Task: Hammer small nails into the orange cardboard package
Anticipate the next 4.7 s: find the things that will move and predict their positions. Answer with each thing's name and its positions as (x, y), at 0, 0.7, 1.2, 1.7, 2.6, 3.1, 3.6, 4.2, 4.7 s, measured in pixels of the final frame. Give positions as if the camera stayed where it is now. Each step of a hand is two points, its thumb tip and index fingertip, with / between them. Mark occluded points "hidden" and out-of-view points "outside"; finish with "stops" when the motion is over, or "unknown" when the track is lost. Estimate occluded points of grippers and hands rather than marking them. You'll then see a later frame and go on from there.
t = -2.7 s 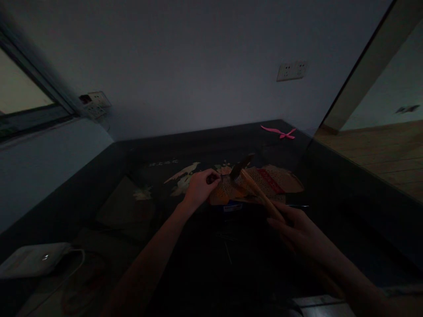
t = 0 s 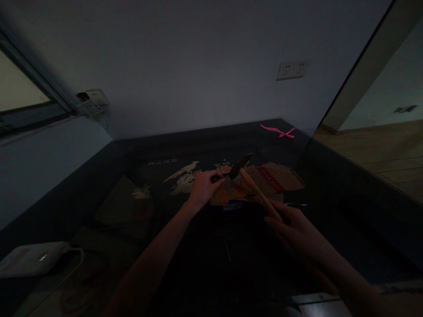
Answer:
wooden-handled hammer: (261, 195) (266, 195) (291, 192) (280, 189) (266, 189) (265, 190) (273, 199) (287, 203) (277, 195)
orange cardboard package: (253, 185) (253, 185) (253, 185) (253, 185) (253, 185) (245, 177) (253, 183) stops
small metal nail: (223, 179) (224, 177) (223, 176) (222, 175) (218, 172) (217, 174) (224, 179) stops
left hand: (224, 180)/(224, 180) (223, 178)/(223, 178) (223, 177)/(224, 176) (221, 176)/(222, 175) (216, 173)/(217, 173) (216, 175)/(218, 175) (224, 180)/(225, 179) stops
right hand: (264, 217)/(257, 201) (270, 216)/(262, 201) (291, 215)/(283, 203) (282, 212)/(274, 198) (271, 210)/(261, 196) (270, 212)/(260, 197) (278, 222)/(270, 209) (291, 228)/(281, 216) (284, 219)/(275, 204)

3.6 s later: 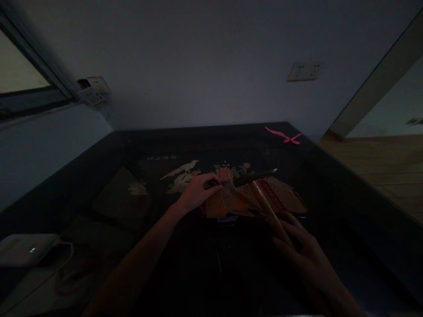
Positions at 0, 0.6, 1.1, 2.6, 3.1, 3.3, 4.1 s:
wooden-handled hammer: (270, 211) (285, 219) (275, 209) (255, 198) (251, 201) (251, 203) (277, 199)
left hand: (221, 187)/(222, 185) (220, 186)/(219, 185) (219, 186)/(219, 186) (219, 187)/(219, 188) (219, 188)/(218, 188) (219, 188)/(218, 189) (215, 185)/(216, 178)
right hand: (273, 237)/(266, 221) (287, 247)/(277, 231) (280, 237)/(272, 217) (266, 226)/(258, 225) (265, 230)/(258, 229) (266, 230)/(263, 236) (275, 229)/(270, 213)

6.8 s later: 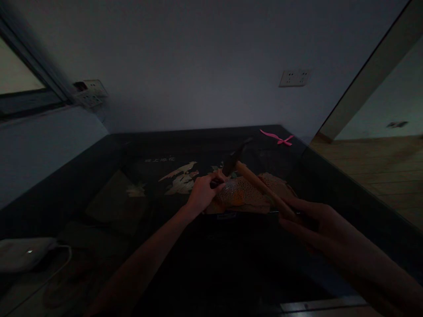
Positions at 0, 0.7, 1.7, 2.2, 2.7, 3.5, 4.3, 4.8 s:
wooden-handled hammer: (264, 188) (260, 192) (256, 200) (261, 197) (265, 197) (268, 201) stops
small metal nail: hidden hidden hidden hidden hidden hidden (224, 231) (221, 175)
left hand: (224, 185)/(225, 183) (224, 186)/(225, 185) (222, 188)/(225, 181) (221, 187)/(223, 184) (221, 186)/(221, 183) (216, 228)/(217, 226) (221, 234)/(224, 233) (220, 180)/(218, 172)
right hand: (276, 225)/(267, 211) (270, 223)/(261, 215) (270, 228)/(266, 227) (269, 223)/(259, 211) (264, 221)/(258, 207) (270, 225)/(261, 210) stops

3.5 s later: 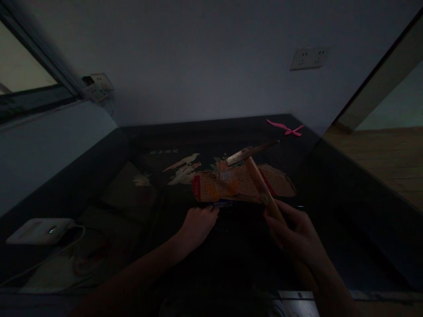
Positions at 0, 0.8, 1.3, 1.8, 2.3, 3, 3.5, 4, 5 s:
wooden-handled hammer: (266, 192) (267, 192) (267, 191) (268, 188) (266, 188) (256, 186) (256, 180) (256, 180) (253, 186)
small metal nail: hidden (219, 220) (217, 165) (223, 170) (223, 171) (223, 174) stops
left hand: (214, 217)/(216, 215) (216, 222)/(220, 222) (215, 170)/(214, 163) (221, 171)/(221, 170) (222, 172)/(222, 171) (222, 175)/(223, 172) (222, 176)/(223, 171) (223, 177)/(222, 168) (222, 177)/(221, 167)
right hand: (264, 216)/(259, 201) (265, 215)/(260, 200) (264, 213)/(261, 199) (264, 209)/(262, 198) (262, 209)/(260, 199) (264, 214)/(261, 211) (264, 211)/(257, 201) (262, 211)/(256, 201) (262, 213)/(256, 210)

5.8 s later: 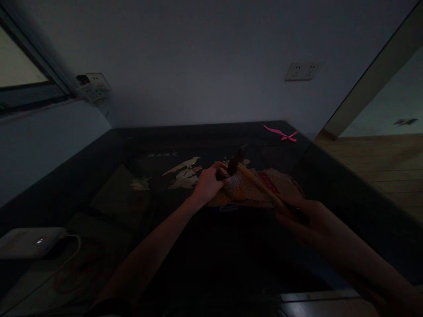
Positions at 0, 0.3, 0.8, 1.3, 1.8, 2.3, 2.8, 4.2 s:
wooden-handled hammer: (265, 188) (263, 193) (266, 189) (270, 189) (271, 200) stops
left hand: (229, 181)/(228, 171) (228, 182)/(228, 171) (228, 181)/(229, 171) (217, 182)/(219, 173) (217, 179)/(220, 180) (218, 180)/(221, 180) (220, 181)/(221, 181) (222, 180)/(222, 179)
right hand: (275, 216)/(267, 211) (276, 217)/(270, 216) (276, 216)/(268, 212) (277, 217)/(267, 204) (278, 225)/(268, 210) stops

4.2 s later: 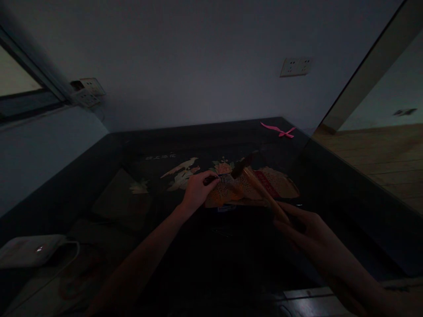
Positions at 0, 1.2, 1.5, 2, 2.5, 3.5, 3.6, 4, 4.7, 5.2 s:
wooden-handled hammer: (266, 195) (249, 192) (249, 193) (248, 191) (249, 187) (268, 196) (270, 197) (273, 200) stops
left hand: (218, 180)/(219, 179) (217, 181)/(218, 180) (217, 181)/(217, 180) (218, 181)/(217, 180) (217, 180)/(217, 180) (218, 180)/(218, 180) (219, 180)/(218, 180) (220, 204)/(222, 197) (211, 233)/(212, 231) (210, 230)/(212, 231)
right hand: (274, 220)/(264, 206) (263, 215)/(255, 214) (264, 216)/(256, 215) (263, 216)/(256, 216) (262, 214)/(254, 211) (268, 223)/(262, 209) (269, 223)/(264, 208) (273, 225)/(267, 212) stops

